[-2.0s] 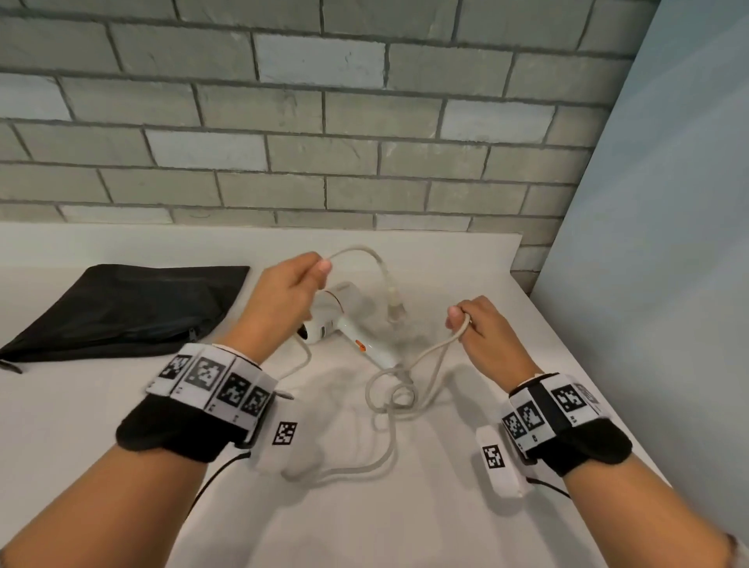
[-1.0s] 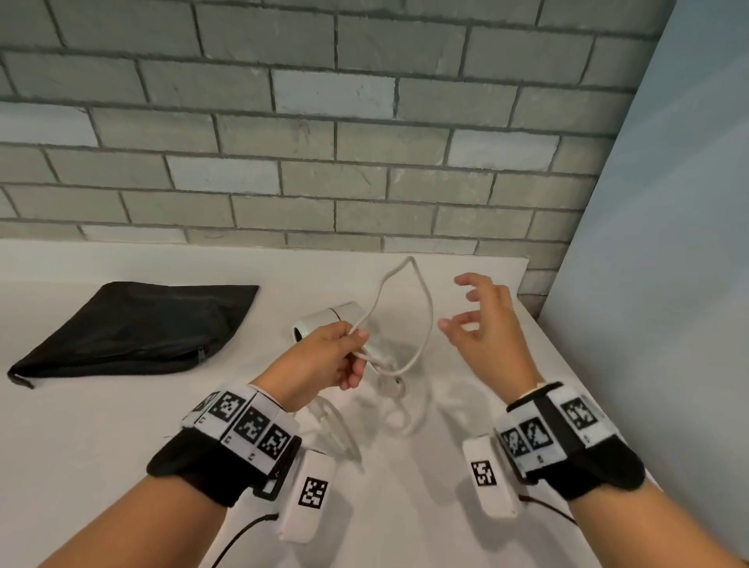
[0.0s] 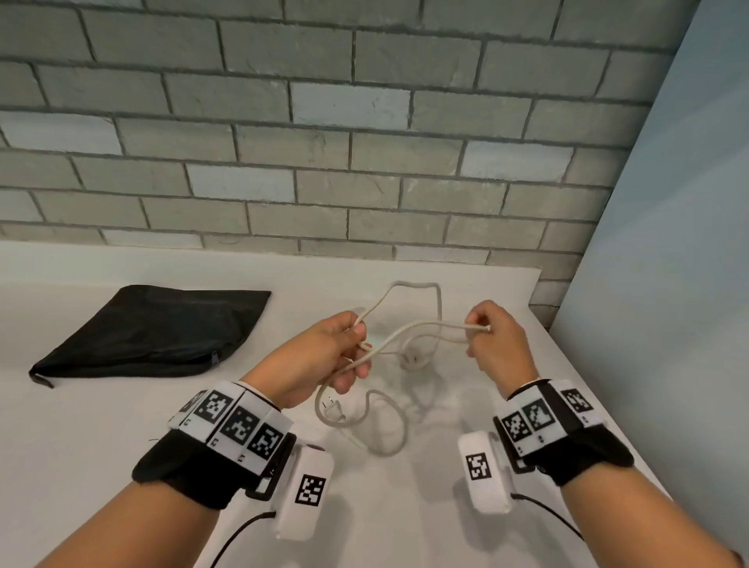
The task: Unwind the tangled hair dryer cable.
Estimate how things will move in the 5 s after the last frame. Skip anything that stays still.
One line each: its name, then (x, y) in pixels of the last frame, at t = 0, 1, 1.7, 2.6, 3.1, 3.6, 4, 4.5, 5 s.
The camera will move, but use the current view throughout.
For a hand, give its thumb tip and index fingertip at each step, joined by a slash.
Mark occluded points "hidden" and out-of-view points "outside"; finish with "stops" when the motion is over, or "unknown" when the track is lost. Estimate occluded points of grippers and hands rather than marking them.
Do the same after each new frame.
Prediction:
white hair dryer with cable: (377, 349) (359, 352) (367, 359) (371, 360) (353, 348) (370, 354) (418, 345) (391, 347) (353, 345)
left hand: (366, 322)/(365, 340) (350, 307)/(346, 324) (362, 303)/(363, 322) (396, 314)/(403, 325) (316, 246)/(328, 249) (218, 233)/(222, 224) (410, 345)/(425, 360) (392, 328)/(399, 321) (346, 288)/(365, 287)
right hand: (472, 328)/(464, 325) (516, 338)/(514, 314) (397, 313)/(396, 333) (403, 305)/(393, 321) (455, 303)/(452, 325) (489, 316)/(483, 333) (482, 241)/(474, 258) (457, 203)/(443, 216) (362, 441)/(360, 393)

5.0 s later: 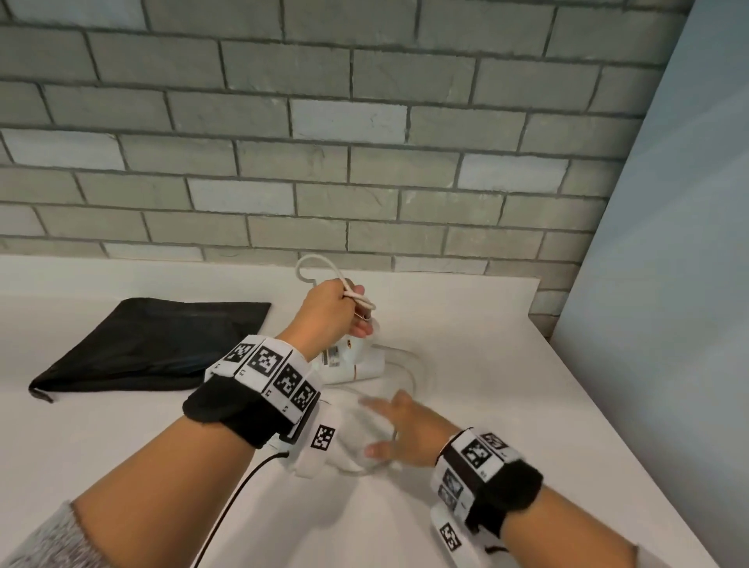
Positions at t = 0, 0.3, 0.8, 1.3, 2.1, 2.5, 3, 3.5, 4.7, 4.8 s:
white hair dryer with cable: (352, 357) (344, 359) (345, 358) (352, 360) (372, 378) (361, 382) (373, 395) (368, 407) (355, 388) (358, 384)
left hand: (345, 300)/(364, 300) (316, 297)/(332, 299) (326, 307)/(329, 321) (354, 300)/(337, 321) (352, 310)/(353, 326) (315, 291)/(321, 311) (369, 278)/(360, 299) (318, 277)/(323, 296) (305, 276)/(318, 295) (315, 275)/(324, 296)
right hand: (362, 455)/(360, 405) (435, 444)/(432, 432) (431, 323)/(396, 306) (356, 307)/(350, 302) (386, 329)/(375, 346) (454, 311)/(462, 300) (373, 297)/(385, 310) (509, 328)/(497, 334) (507, 412)/(514, 415) (495, 398)/(491, 375)

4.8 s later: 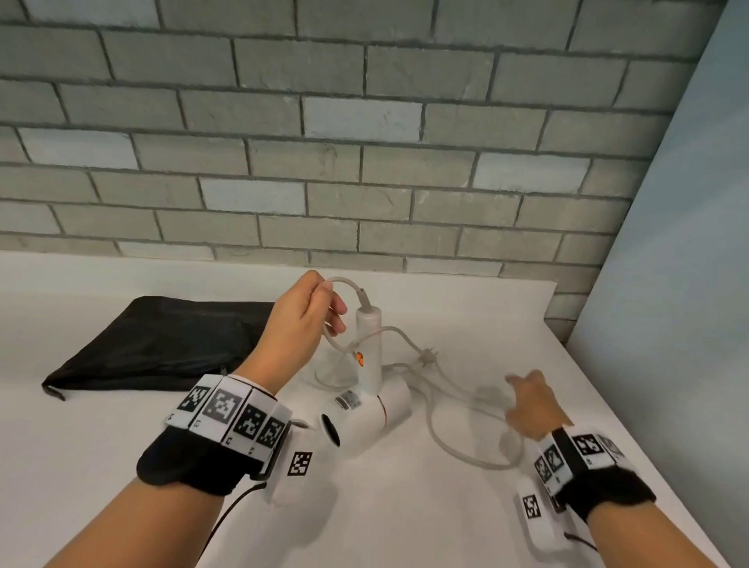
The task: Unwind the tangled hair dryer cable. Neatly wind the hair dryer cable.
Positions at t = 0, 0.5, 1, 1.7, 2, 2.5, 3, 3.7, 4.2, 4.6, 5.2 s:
white hair dryer with cable: (369, 392) (369, 396) (368, 393) (366, 396) (367, 398) (368, 396) (361, 399) (355, 410) (351, 421) (347, 426) (359, 432)
left hand: (325, 279)/(335, 301) (343, 283)/(343, 308) (322, 284)/(324, 307) (322, 285)/(329, 302) (309, 282)/(334, 273) (340, 272)/(339, 269) (323, 272)/(344, 269) (364, 273)/(386, 262) (354, 262)/(349, 302) (338, 263)/(359, 236) (383, 277)/(432, 316)
right hand: (509, 406)/(505, 382) (362, 334)/(368, 336) (522, 377)/(518, 396) (424, 315)/(417, 329) (511, 317)/(500, 312) (397, 428)/(415, 424) (496, 292)/(482, 294) (373, 301)/(363, 290) (391, 270)/(385, 280) (369, 376)/(360, 392) (404, 274)/(414, 281)

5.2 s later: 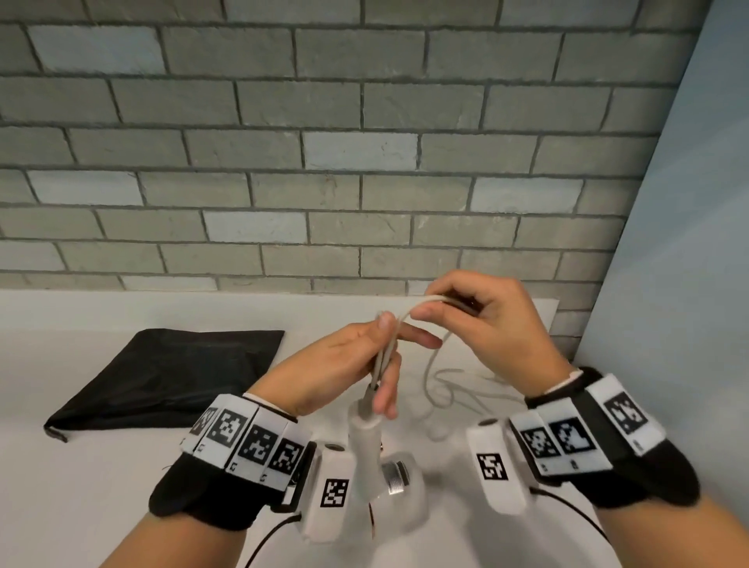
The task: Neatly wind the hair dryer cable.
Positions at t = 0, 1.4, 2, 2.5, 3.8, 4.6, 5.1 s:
white hair dryer with cable: (374, 471) (362, 464) (352, 454) (367, 462) (353, 434) stops
left hand: (391, 310)/(441, 347) (380, 323)/(389, 351) (358, 296)/(383, 310) (393, 331)/(381, 387) (387, 310)/(374, 356) (378, 305)/(379, 341) (361, 293)/(361, 328)
right hand: (412, 307)/(422, 313) (372, 325)/(355, 329) (413, 378)/(421, 394) (388, 319)/(375, 322) (413, 310)/(402, 320) (372, 357)/(386, 358) (431, 360)/(431, 361)

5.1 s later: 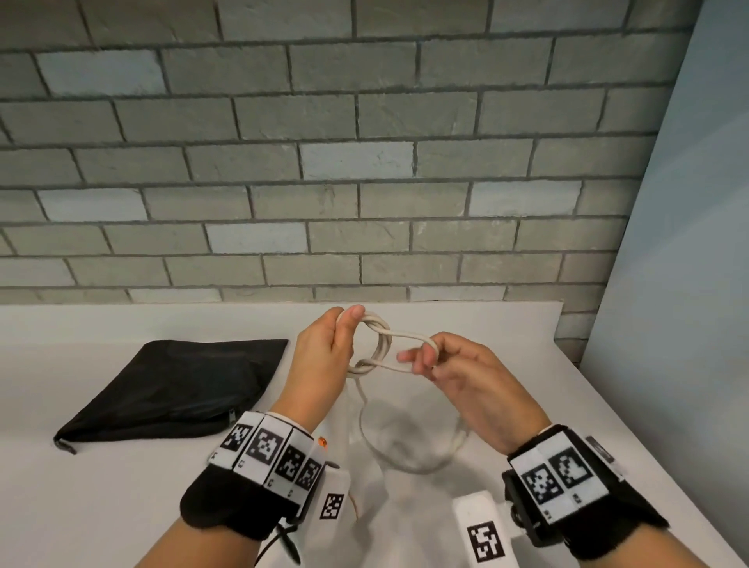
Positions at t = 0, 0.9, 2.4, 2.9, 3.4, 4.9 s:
white hair dryer with cable: (345, 445) (337, 452) (321, 455) (324, 452) (331, 469) (336, 472)
left hand: (355, 302)/(356, 337) (335, 304)/(350, 322) (328, 310)/(336, 344) (336, 310)/(340, 348) (336, 312)/(345, 346) (333, 308)/(336, 342)
right hand: (426, 368)/(425, 369) (478, 372)/(467, 371) (369, 358)/(378, 362) (354, 354)/(348, 348) (368, 350)/(350, 337) (401, 403)/(393, 402)

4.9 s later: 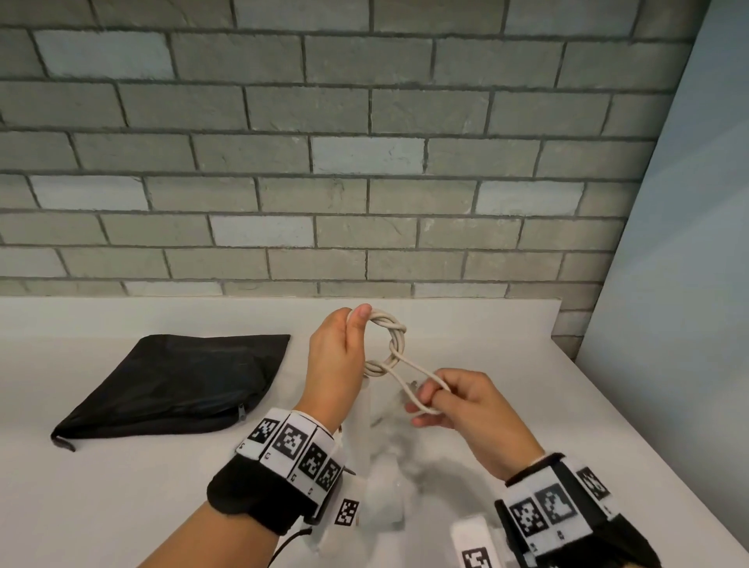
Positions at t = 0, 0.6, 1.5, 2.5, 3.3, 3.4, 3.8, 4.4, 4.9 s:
white hair dryer with cable: (367, 463) (367, 457) (369, 459) (373, 442) (374, 455) (374, 457) (375, 466) (374, 467) (371, 478)
left hand: (361, 300)/(365, 333) (353, 292)/(363, 309) (364, 292)/(375, 320) (408, 299)/(418, 341) (398, 306)/(405, 334) (400, 305)/(410, 331) (408, 341)/(408, 334) (400, 325)/(397, 321) (403, 327)/(403, 332)
right hand: (425, 394)/(421, 394) (483, 385)/(445, 390) (469, 466)/(479, 469) (389, 349)/(399, 364) (403, 341)/(416, 322) (411, 337)/(415, 329) (410, 348)/(422, 356) (465, 307)/(475, 311) (482, 259)/(498, 279)

